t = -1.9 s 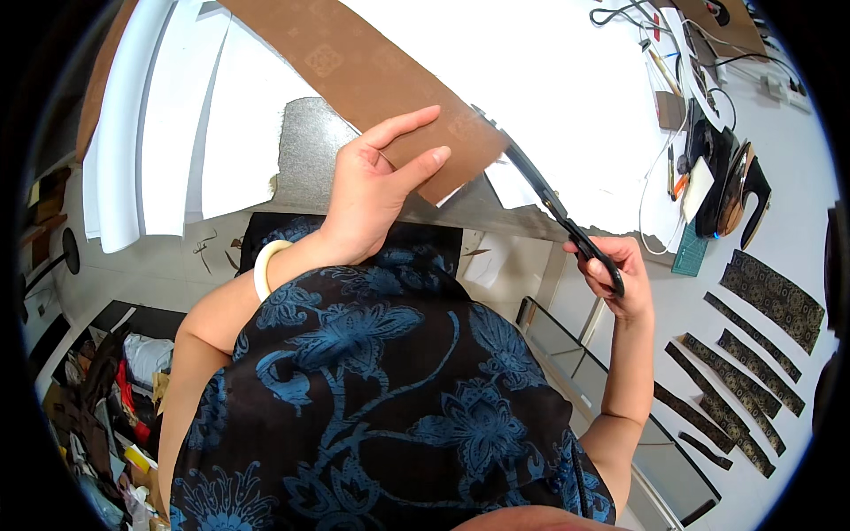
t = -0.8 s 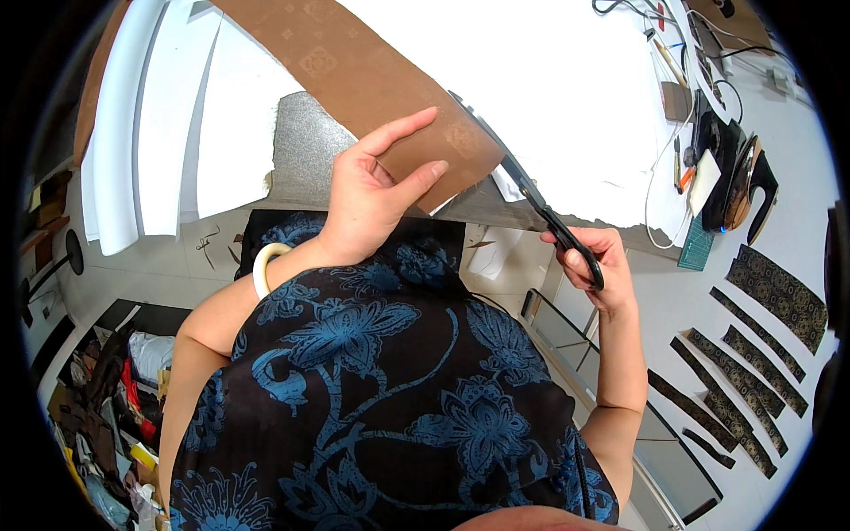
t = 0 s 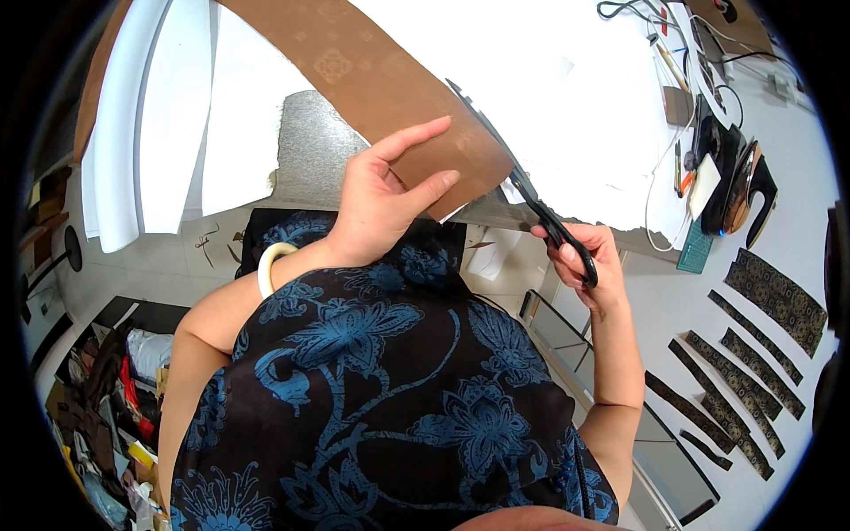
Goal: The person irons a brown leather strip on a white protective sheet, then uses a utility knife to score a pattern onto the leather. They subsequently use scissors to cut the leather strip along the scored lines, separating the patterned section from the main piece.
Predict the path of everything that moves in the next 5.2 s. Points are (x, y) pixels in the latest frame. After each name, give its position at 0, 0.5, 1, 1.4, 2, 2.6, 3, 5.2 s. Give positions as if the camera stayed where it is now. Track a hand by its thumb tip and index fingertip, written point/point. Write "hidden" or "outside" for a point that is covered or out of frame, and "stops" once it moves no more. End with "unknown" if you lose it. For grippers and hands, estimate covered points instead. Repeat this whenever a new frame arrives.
brown leather strip: (376, 82) (376, 85) (378, 87) (379, 87) (378, 87) (376, 87) (364, 54) hidden
left hand: (455, 181)/(451, 123) (452, 183)/(451, 125) (454, 185)/(454, 128) (454, 185)/(454, 129) (454, 185)/(454, 129) (454, 186)/(454, 129) (404, 118)/(386, 71) unknown

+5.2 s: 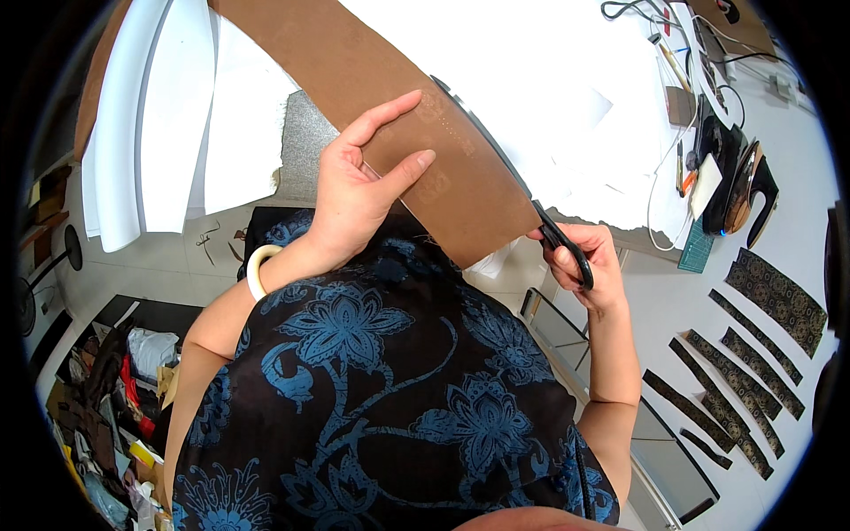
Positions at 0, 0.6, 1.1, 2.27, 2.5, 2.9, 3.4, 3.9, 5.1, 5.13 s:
black tailor's scissors: (529, 195) (525, 187) (519, 185) (518, 186) (519, 185) (509, 178) (502, 175) (498, 178) (589, 214) (580, 202)
brown leather strip: hidden (379, 84) (370, 72) (359, 64) (359, 61) (357, 61) (355, 66) (350, 62) (323, 47) (322, 47)
white backing sheet: hidden (503, 75) (501, 78) (500, 78) (499, 76) (492, 77) (486, 76) (485, 75) (457, 56) (455, 55)
right hand: (548, 252)/(530, 232) (550, 250)/(533, 227) (544, 246)/(529, 227) (538, 245)/(527, 224) (547, 246)/(533, 225) (537, 237)/(518, 216) (527, 235)/(514, 215) (520, 235)/(510, 219) (635, 314)/(609, 258) (624, 296)/(598, 248)

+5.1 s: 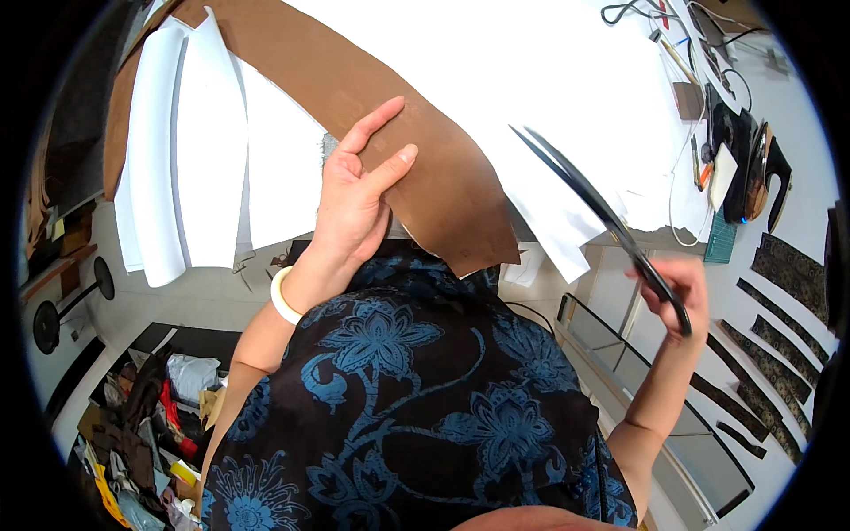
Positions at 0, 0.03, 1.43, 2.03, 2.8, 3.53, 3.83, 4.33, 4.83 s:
black tailor's scissors: (614, 224) (605, 213) (507, 183) (501, 190) (502, 191) (506, 189) (497, 185) (487, 175) (484, 168)
brown leather strip: (352, 88) (351, 88) (349, 88) (346, 94) (346, 94) (363, 85) (368, 101) (346, 80) (339, 84)
white backing sheet: (478, 86) (476, 86) (455, 68) (446, 71) (446, 72) (448, 69) (445, 70) (449, 68) (441, 69)
left hand: (414, 148)/(403, 103) (414, 148)/(403, 102) (409, 153)/(399, 104) (405, 155)/(398, 107) (405, 156)/(398, 106) (371, 106)/(358, 70) (385, 122)/(373, 82) (386, 129)/(379, 88) (391, 136)/(379, 91)
right hand: (661, 316)/(636, 264) (650, 300)/(625, 255) (553, 241)/(523, 232) (526, 230)/(501, 222) (516, 235)/(498, 219) (518, 233)/(504, 216) (514, 227)/(497, 211) (508, 217)/(489, 204) (510, 220)/(493, 203)

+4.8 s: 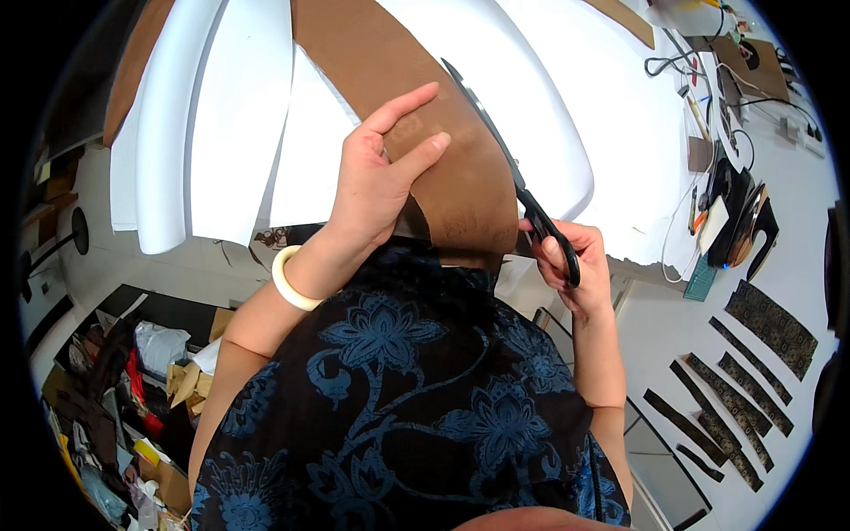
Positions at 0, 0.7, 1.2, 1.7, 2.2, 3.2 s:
black tailor's scissors: (521, 186) (520, 181) (522, 177) (513, 171) (513, 172) (513, 164)
brown leather strip: (402, 73) (393, 75) (401, 75) (412, 99) (409, 93) (404, 82)
left hand: (446, 139)/(439, 90) (445, 141)/(437, 93) (423, 89)/(413, 52) (439, 122)/(425, 74) unknown

